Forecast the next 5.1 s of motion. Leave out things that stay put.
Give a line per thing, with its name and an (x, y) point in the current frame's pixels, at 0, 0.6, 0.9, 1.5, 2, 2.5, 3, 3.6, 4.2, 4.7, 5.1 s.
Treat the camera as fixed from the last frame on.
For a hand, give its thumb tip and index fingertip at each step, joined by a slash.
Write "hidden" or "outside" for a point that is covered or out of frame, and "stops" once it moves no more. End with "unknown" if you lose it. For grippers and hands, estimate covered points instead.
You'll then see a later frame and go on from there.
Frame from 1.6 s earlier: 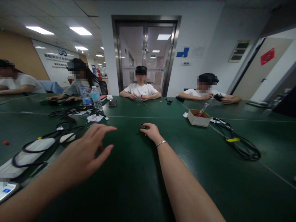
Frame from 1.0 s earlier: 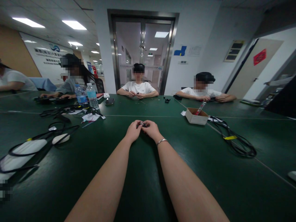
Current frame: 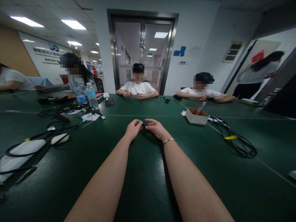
left hand: (141, 123)/(142, 123) (142, 122)/(143, 129) (140, 120)/(141, 129) (139, 119)/(140, 131) (139, 119)/(140, 131) (139, 120)/(142, 125) (140, 122)/(140, 124) stops
right hand: (146, 128)/(145, 120) (147, 121)/(148, 120) (148, 123)/(147, 120) (148, 123)/(147, 120) (147, 124)/(147, 120) (146, 123)/(147, 120) (147, 122)/(147, 120) (147, 122)/(147, 120) (147, 123)/(147, 121) (146, 123)/(146, 121) (145, 125)/(144, 122)

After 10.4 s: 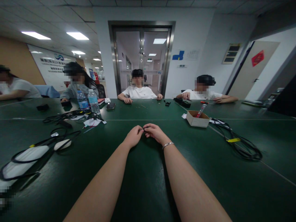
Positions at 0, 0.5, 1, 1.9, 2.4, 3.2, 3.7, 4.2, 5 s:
left hand: (143, 130)/(143, 132) (143, 131)/(143, 129) (143, 131)/(143, 129) (143, 128)/(143, 133) (142, 127)/(142, 133) (142, 127)/(142, 133) (142, 126)/(142, 134) (142, 126)/(141, 133) (141, 124)/(140, 134)

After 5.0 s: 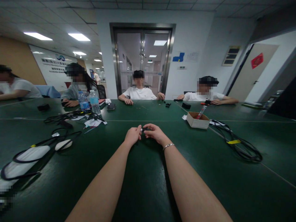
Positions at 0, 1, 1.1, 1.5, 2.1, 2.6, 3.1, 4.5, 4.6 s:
left hand: (141, 125)/(141, 135) (142, 127)/(142, 129) (143, 129)/(142, 128) (143, 128)/(142, 129) (141, 127)/(141, 130) (140, 125)/(141, 130) (141, 125)/(141, 131) (144, 129)/(142, 128) (144, 130)/(142, 128)

